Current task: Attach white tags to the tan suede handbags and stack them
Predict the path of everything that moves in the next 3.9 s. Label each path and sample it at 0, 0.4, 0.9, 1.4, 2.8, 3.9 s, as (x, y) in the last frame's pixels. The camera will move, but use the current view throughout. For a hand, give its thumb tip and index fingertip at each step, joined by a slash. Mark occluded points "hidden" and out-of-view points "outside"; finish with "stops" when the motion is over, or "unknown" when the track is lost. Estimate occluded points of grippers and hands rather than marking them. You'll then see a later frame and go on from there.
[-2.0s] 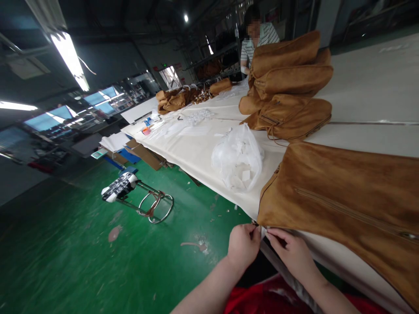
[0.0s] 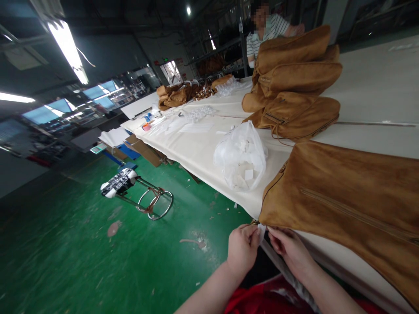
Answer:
left hand: (256, 230)/(263, 238) (258, 234)/(262, 243) (258, 231)/(265, 241) (256, 230)/(262, 238) (256, 226)/(259, 233) (262, 231)/(263, 250)
right hand: (268, 227)/(273, 239) (269, 228)/(275, 238) (270, 227)/(276, 241) (269, 232)/(264, 233) (263, 227)/(260, 233) (263, 230)/(262, 238)

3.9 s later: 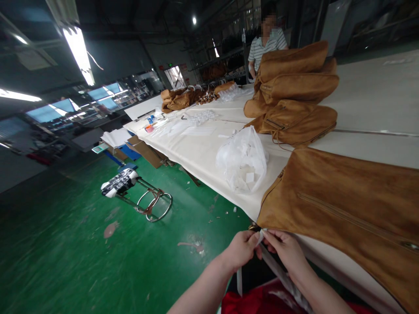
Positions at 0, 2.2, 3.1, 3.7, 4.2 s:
tan suede handbag: (350, 214) (370, 216) (344, 205) (349, 209) (350, 209)
left hand: (263, 232)/(264, 250) (261, 241)/(257, 252) (260, 233)/(258, 247) (262, 237)/(262, 254) (257, 252)/(260, 248)

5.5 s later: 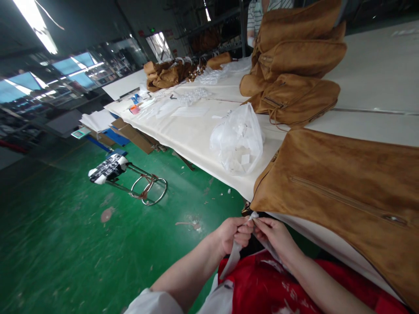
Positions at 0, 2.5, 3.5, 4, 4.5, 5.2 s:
tan suede handbag: (340, 188) (304, 175) hidden hidden hidden (320, 187)
left hand: (252, 223)/(248, 227) (335, 222)/(357, 226) unknown

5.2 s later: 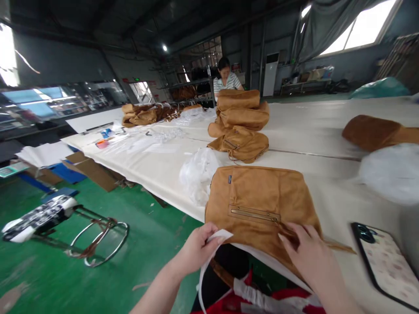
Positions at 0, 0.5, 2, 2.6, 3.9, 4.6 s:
tan suede handbag: (261, 211) (265, 217) (266, 215) stops
white paper strip: (218, 238) (211, 235) (229, 261) (231, 264) (242, 254) (256, 247)
left hand: (223, 237)/(219, 243) (215, 238)/(210, 242) (232, 268)/(229, 273) (232, 267)/(230, 278) (249, 243)/(238, 258) (264, 231)/(259, 243)
right hand: (285, 235)/(287, 230) (257, 267)/(257, 271) (273, 250)/(273, 245) (271, 246)/(271, 244) (255, 238)/(258, 249) (277, 240)/(272, 226)

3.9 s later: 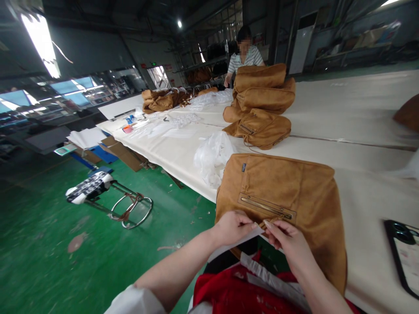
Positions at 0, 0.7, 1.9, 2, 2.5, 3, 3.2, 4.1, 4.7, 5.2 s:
white paper strip: (251, 234) (265, 230) (276, 222) (275, 223) (274, 226) (278, 219) (282, 215) (275, 222) (282, 217) (278, 225)
left hand: (259, 225)/(247, 237) (276, 216)/(269, 227) (276, 216)/(274, 226) (274, 217)/(273, 227) (278, 215)/(276, 227) (280, 210)/(279, 219) (281, 210)/(280, 219) (280, 218)/(278, 223) (279, 231)/(281, 217) (275, 217)/(277, 223)
right hand: (266, 222)/(268, 232) (289, 226)/(285, 212) (294, 216)/(284, 208) (293, 215)/(283, 208) (289, 214)/(284, 212) (291, 215)/(285, 215) (291, 221)/(283, 214) (283, 219)/(284, 231) (282, 217)/(284, 229) (285, 216)/(288, 233)

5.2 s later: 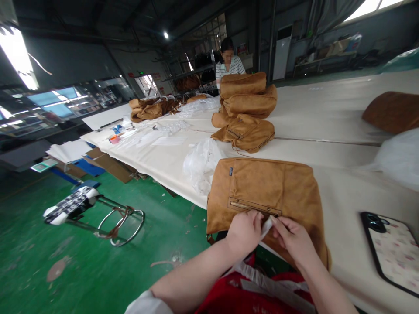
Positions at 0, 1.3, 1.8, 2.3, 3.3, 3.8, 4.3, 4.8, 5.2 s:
tan suede handbag: (266, 198) (256, 203) (256, 203) (257, 203) (265, 201) stops
white paper strip: (266, 227) (267, 218) (267, 219) (267, 220) (266, 227) (269, 236) (266, 229) (267, 231) (265, 233)
piece of clear tape: hidden outside hidden hidden (270, 235) hidden hidden hidden hidden
left hand: (263, 219)/(265, 225) (262, 220)/(264, 229) (268, 222)/(265, 233) (265, 224)/(264, 235) (269, 221)/(265, 237) (272, 233)/(263, 246) (264, 240)/(264, 238) (261, 233)/(263, 241) (267, 243)/(260, 244)
right hand: (272, 217)/(277, 234) outside unknown

